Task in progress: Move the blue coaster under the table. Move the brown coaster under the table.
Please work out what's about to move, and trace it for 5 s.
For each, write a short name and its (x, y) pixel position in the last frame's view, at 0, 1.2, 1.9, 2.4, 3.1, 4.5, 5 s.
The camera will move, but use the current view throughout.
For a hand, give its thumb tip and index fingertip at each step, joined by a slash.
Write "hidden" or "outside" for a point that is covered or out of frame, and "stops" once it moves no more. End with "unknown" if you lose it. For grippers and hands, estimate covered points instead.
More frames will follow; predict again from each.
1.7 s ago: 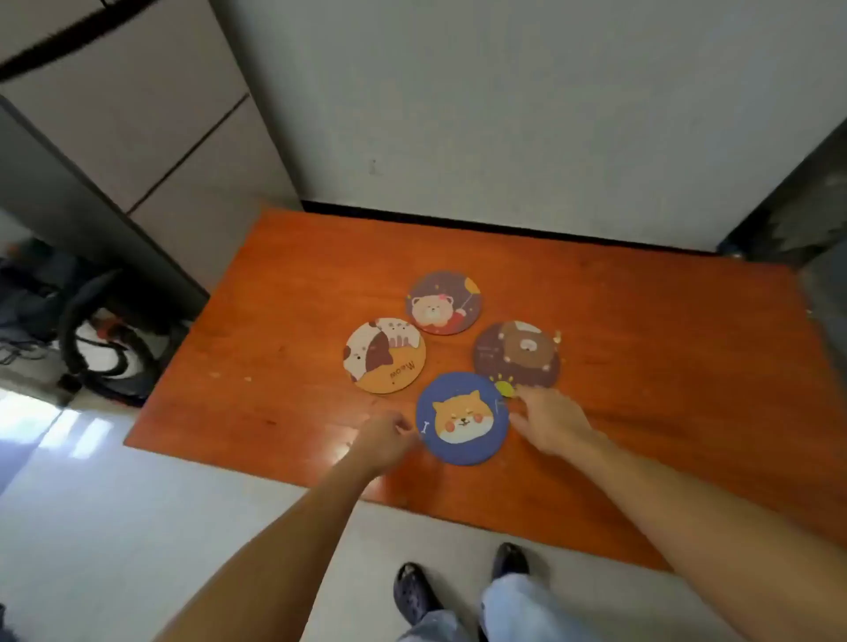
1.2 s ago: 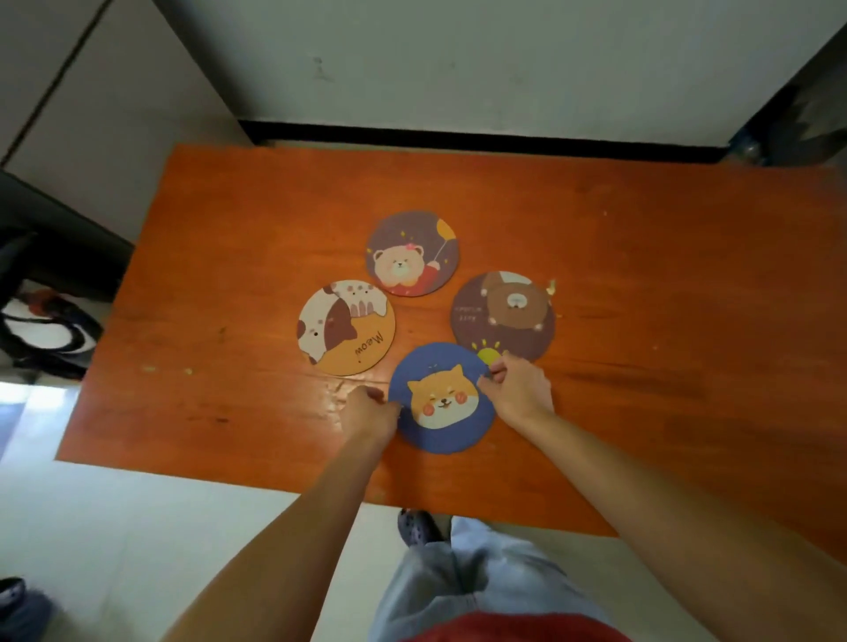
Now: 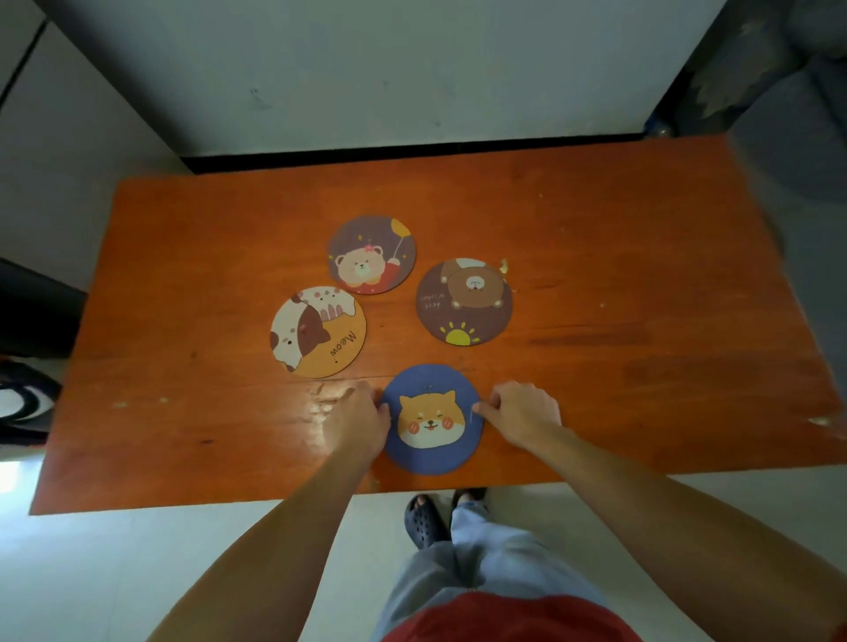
brown bear coaster with sun: (464, 302) (464, 302) (464, 302) (464, 302) (469, 298) (688, 278) (720, 278)
left hand: (382, 400)/(371, 401) outside (809, 200)/(792, 204) (735, 258)/(716, 268) (560, 312)/(554, 322) (721, 311)/(727, 310) (755, 311)/(733, 314)
right hand: (473, 402)/(495, 412) outside outside (763, 164)/(741, 155) (498, 259)/(479, 261) (696, 249)/(685, 252) (723, 244)/(709, 234)

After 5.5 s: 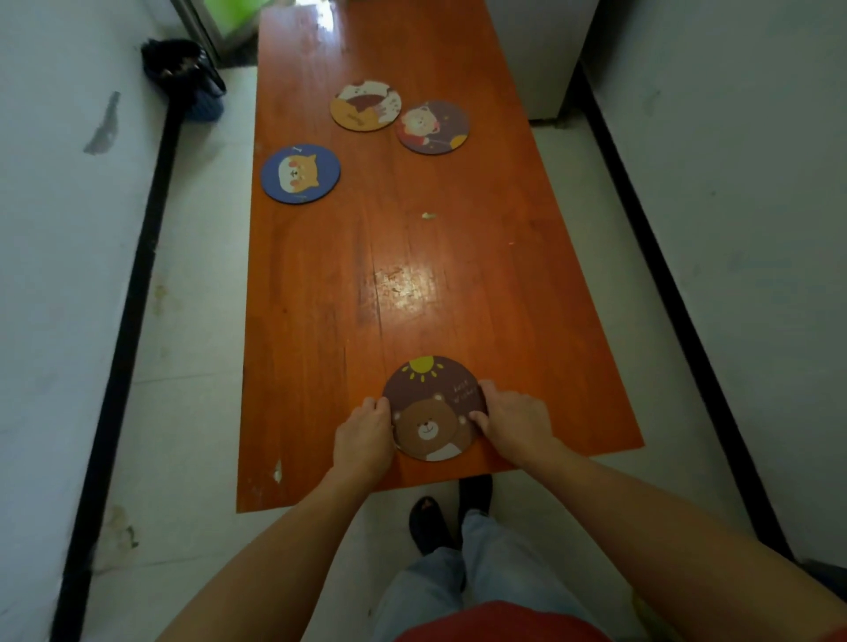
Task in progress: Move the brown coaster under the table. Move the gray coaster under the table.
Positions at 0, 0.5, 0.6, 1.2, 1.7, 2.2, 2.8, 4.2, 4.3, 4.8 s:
gray coaster with bear and balloon: (434, 127) (434, 127) (434, 127) (434, 127) (434, 127) (434, 127) (436, 125) (477, 148) (479, 147) (496, 153)
left hand: (387, 422)/(387, 408) (503, 321)/(501, 307) (544, 299)/(540, 286) (668, 203)/(655, 202) (601, 136)/(592, 141) (527, 97)/(511, 95) (462, 134)/(447, 143) (490, 169)/(484, 176) (472, 164)/(460, 172) (478, 169)/(491, 164)
right hand: (468, 408)/(483, 386) (600, 325)/(609, 310) (637, 306)/(645, 293) (762, 183)/(755, 179) (674, 88)/(664, 90) (553, 36)/(541, 42) (455, 88)/(444, 92) (451, 129)/(436, 143) (453, 119)/(432, 121) (474, 127)/(475, 127)

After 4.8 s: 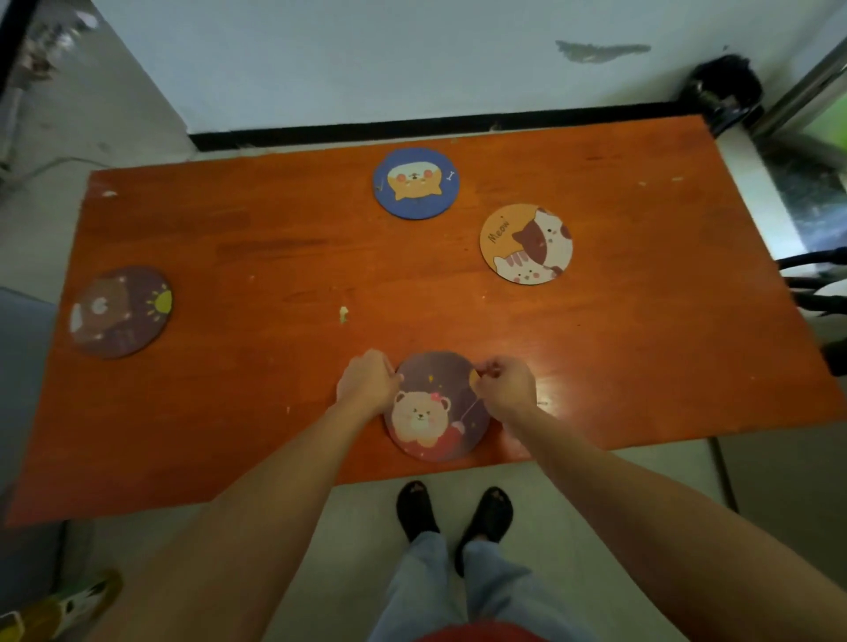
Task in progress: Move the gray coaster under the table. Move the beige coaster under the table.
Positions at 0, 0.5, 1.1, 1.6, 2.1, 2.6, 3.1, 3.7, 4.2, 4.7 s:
beige Meow cat coaster: (525, 244) (525, 244) (525, 244) (525, 244) (525, 244) (525, 244) (525, 244) (527, 243) (527, 249) (683, 256)
left hand: (399, 374)/(392, 386) (381, 409)/(376, 423) (394, 388)/(383, 377) (588, 326)/(587, 308) (789, 302)/(772, 286) (685, 240)/(665, 233) (637, 268)/(613, 265) (631, 296)/(611, 300) (644, 295)/(640, 305) (712, 280)/(707, 278)
right hand: (477, 375)/(473, 374) (473, 378)/(460, 367) (496, 371)/(494, 363) (716, 348)/(709, 333) outside (801, 192)/(788, 184) (661, 204)/(639, 198) (561, 218)/(544, 206) (549, 216)/(541, 219) (687, 221)/(689, 222)

